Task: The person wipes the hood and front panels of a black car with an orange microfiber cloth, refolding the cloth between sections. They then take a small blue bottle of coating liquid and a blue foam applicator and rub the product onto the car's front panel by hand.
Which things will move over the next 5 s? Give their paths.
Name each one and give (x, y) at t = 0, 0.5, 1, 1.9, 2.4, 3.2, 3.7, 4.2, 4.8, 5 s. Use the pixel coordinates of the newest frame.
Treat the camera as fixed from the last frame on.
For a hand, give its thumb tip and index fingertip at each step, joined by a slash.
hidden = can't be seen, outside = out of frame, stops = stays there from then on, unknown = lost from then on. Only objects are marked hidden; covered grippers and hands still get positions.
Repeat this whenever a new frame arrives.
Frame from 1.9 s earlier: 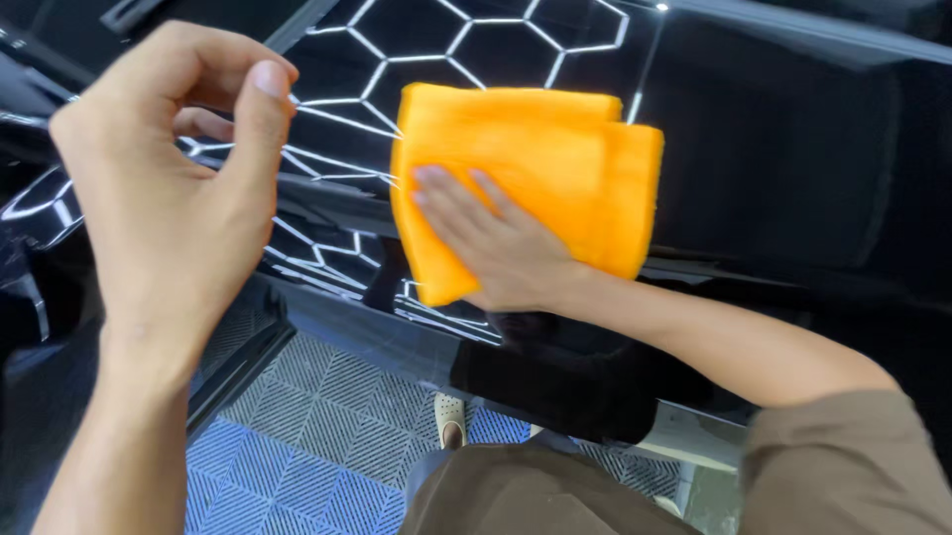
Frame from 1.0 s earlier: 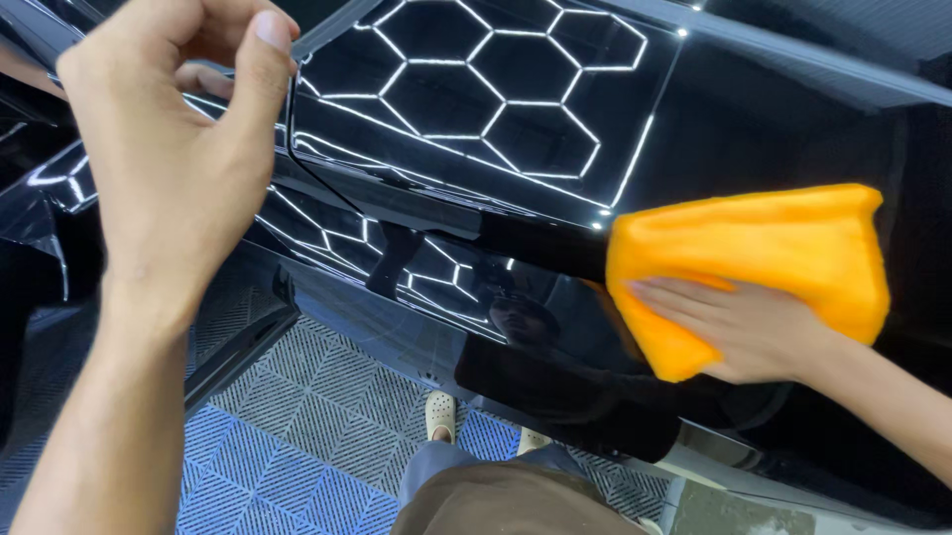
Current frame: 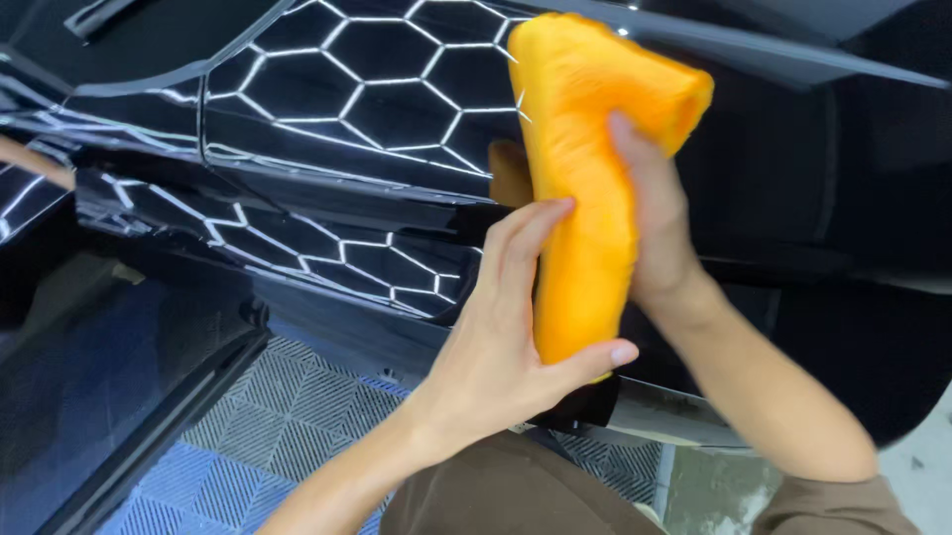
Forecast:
orange microfiber cloth: (588, 171) (396, 505) outside outside outside outside outside outside outside outside
left hand: (609, 350)/(555, 217) (297, 534)/(330, 499) outside outside outside outside outside outside outside outside
right hand: (619, 131)/(562, 115) (412, 445)/(395, 444) outside outside outside outside/(427, 483) (584, 484)/(539, 431) (635, 441)/(609, 418) (432, 437)/(411, 439) outside

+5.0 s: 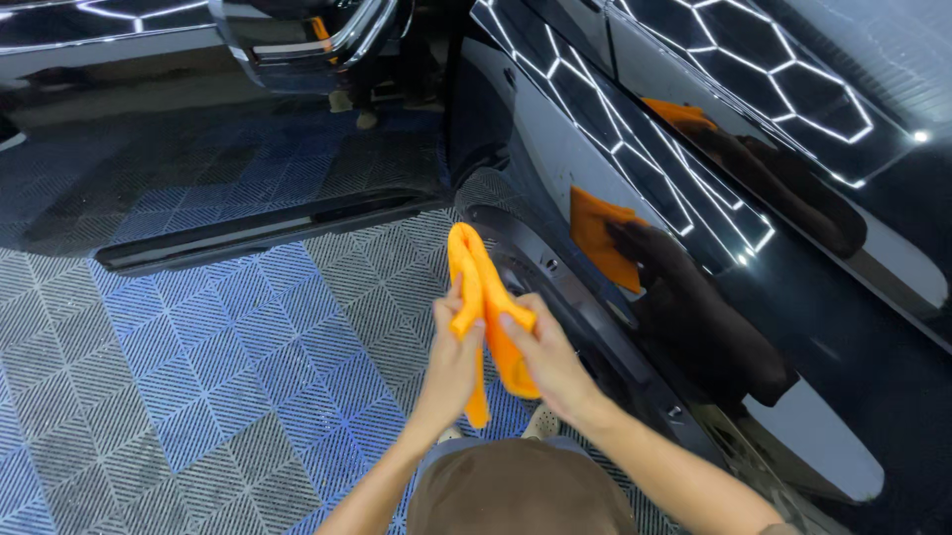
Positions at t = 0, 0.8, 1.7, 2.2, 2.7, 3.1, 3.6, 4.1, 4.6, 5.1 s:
orange microfiber cloth: (479, 297) (502, 275) outside outside outside outside (817, 4) (814, 20) (839, 27) outside
left hand: (477, 321)/(471, 306) (514, 328)/(491, 304) (762, 353)/(789, 321) (780, 183)/(814, 147) (847, 51)/outside outside outside outside outside outside
right hand: (509, 313)/(507, 314) (561, 308)/(521, 308) outside outside (905, 153)/(920, 77) (778, 106)/outside (780, 111)/(761, 6) (770, 115)/(753, 20) (796, 128)/(778, 21) (766, 87)/outside

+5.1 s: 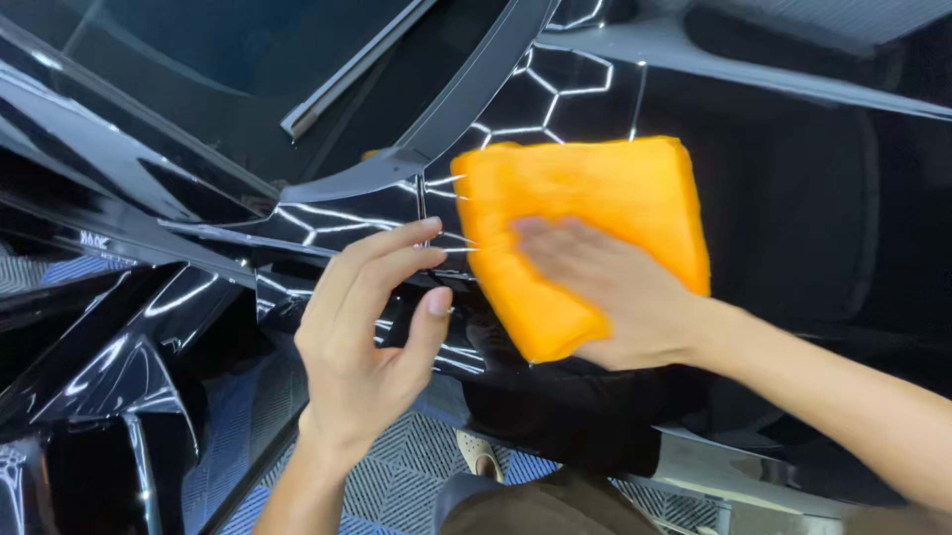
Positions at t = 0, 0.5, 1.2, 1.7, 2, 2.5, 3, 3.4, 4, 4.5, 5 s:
orange microfiber cloth: (583, 230) (578, 202) (542, 92) outside (733, 150) (949, 309) (919, 308) (540, 240) (854, 264) (523, 204) outside
left hand: (437, 286)/(427, 258) (479, 274)/(473, 248) (477, 246)/(471, 228) (526, 198)/(521, 189) (480, 232)/(475, 220) (651, 237)/(638, 225) (566, 223)/(554, 216) (558, 273)/(544, 256) (443, 278)/(436, 263) (376, 293)/(365, 273) (433, 283)/(427, 263)
right hand: (567, 333)/(530, 246) (543, 286)/(536, 192) (468, 127)/(490, 53) outside (647, 171)/(703, 96) (858, 313)/(915, 257) (807, 324)/(874, 274) (452, 322)/(467, 227) (751, 308)/(792, 220) (474, 278)/(433, 183) (946, 182)/outside

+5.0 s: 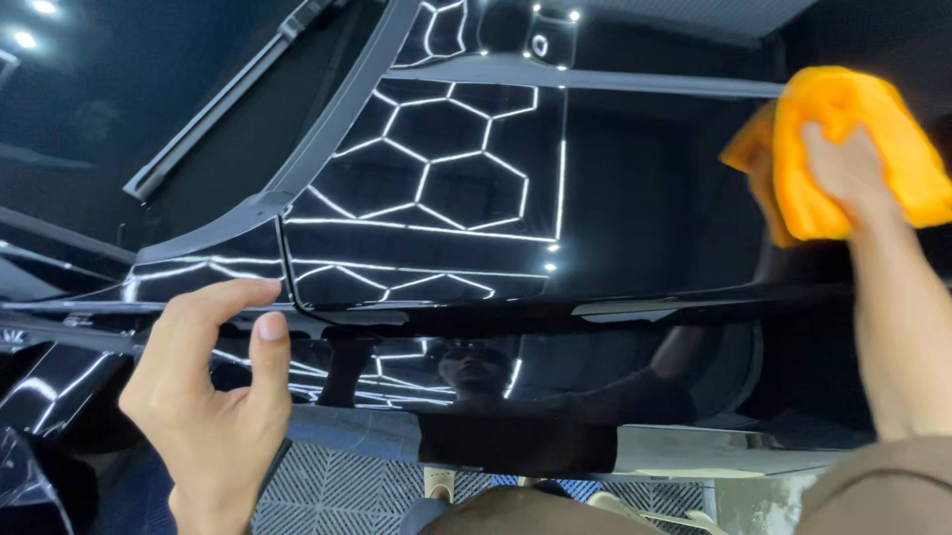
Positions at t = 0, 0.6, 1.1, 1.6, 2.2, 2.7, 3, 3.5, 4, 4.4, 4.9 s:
orange microfiber cloth: (855, 152) (397, 250) outside (534, 275) (587, 305) (554, 304) (847, 296) (439, 305) (572, 119) (891, 161) (548, 465)
left hand: (272, 306)/(261, 288) (389, 286)/(379, 278) (429, 263)/(418, 248) (306, 301)/(304, 299) (192, 308)/(192, 308) (371, 296)/(354, 284) (354, 301)/(329, 291) (256, 353)/(228, 338) (313, 303)/(288, 290) (488, 301)/(469, 292) outside/(593, 494)
right hand: (775, 143)/(801, 104) (361, 346)/(330, 257) outside (473, 378)/(458, 278) (573, 396)/(523, 342) (578, 397)/(516, 347) (833, 383)/(783, 329) (429, 409)/(369, 338) (521, 117)/(527, 66) (854, 127)/(850, 111) (586, 414)/(522, 409)

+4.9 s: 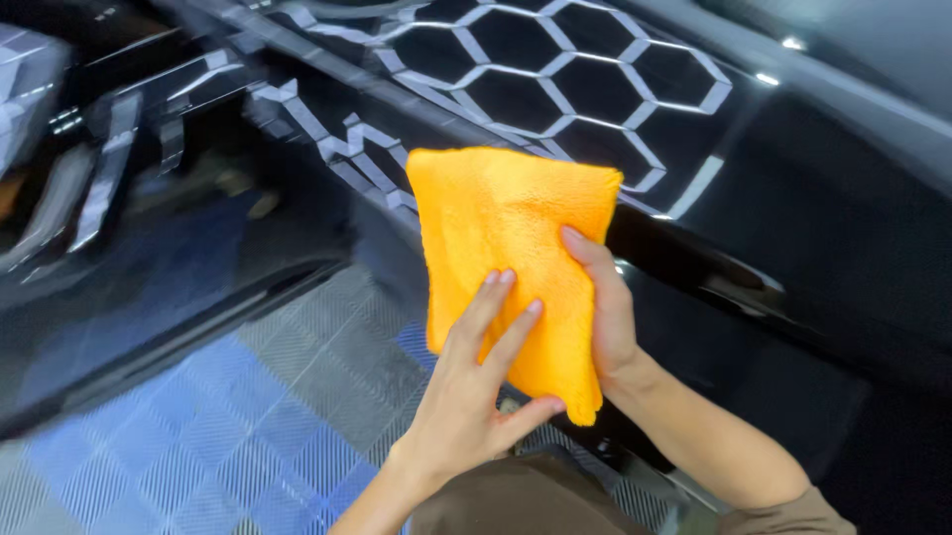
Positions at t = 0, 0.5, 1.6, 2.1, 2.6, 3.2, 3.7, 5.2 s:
orange microfiber cloth: (513, 267) outside outside outside hidden outside outside outside
left hand: (557, 406)/(538, 306) outside outside outside unknown
right hand: (574, 233)/(519, 219) outside outside outside unknown

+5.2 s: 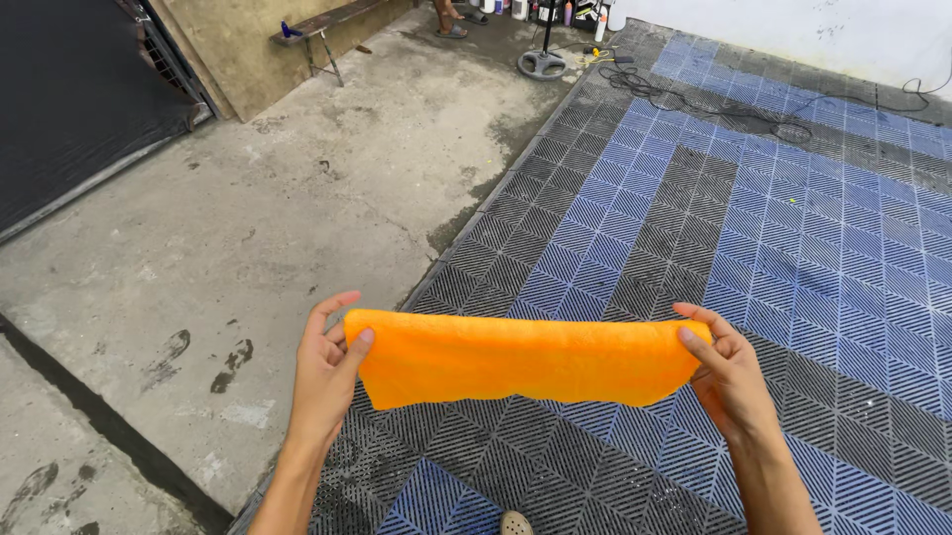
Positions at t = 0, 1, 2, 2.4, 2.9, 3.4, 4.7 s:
orange microfiber cloth: (524, 357) (514, 359) (529, 335) (540, 336) (541, 328) (491, 342) (452, 386)
left hand: (370, 331)/(356, 295) (336, 318)/(338, 289) (363, 320)/(364, 287) (375, 302)/(380, 277) (378, 306)/(378, 265) (327, 324)/(321, 282) (273, 364)/(275, 328)
right hand: (685, 333)/(676, 305) (708, 327)/(698, 309) (718, 321)/(710, 304) (729, 318)/(722, 299) (724, 317)/(715, 299) (677, 339)/(672, 310) (626, 384)/(625, 351)

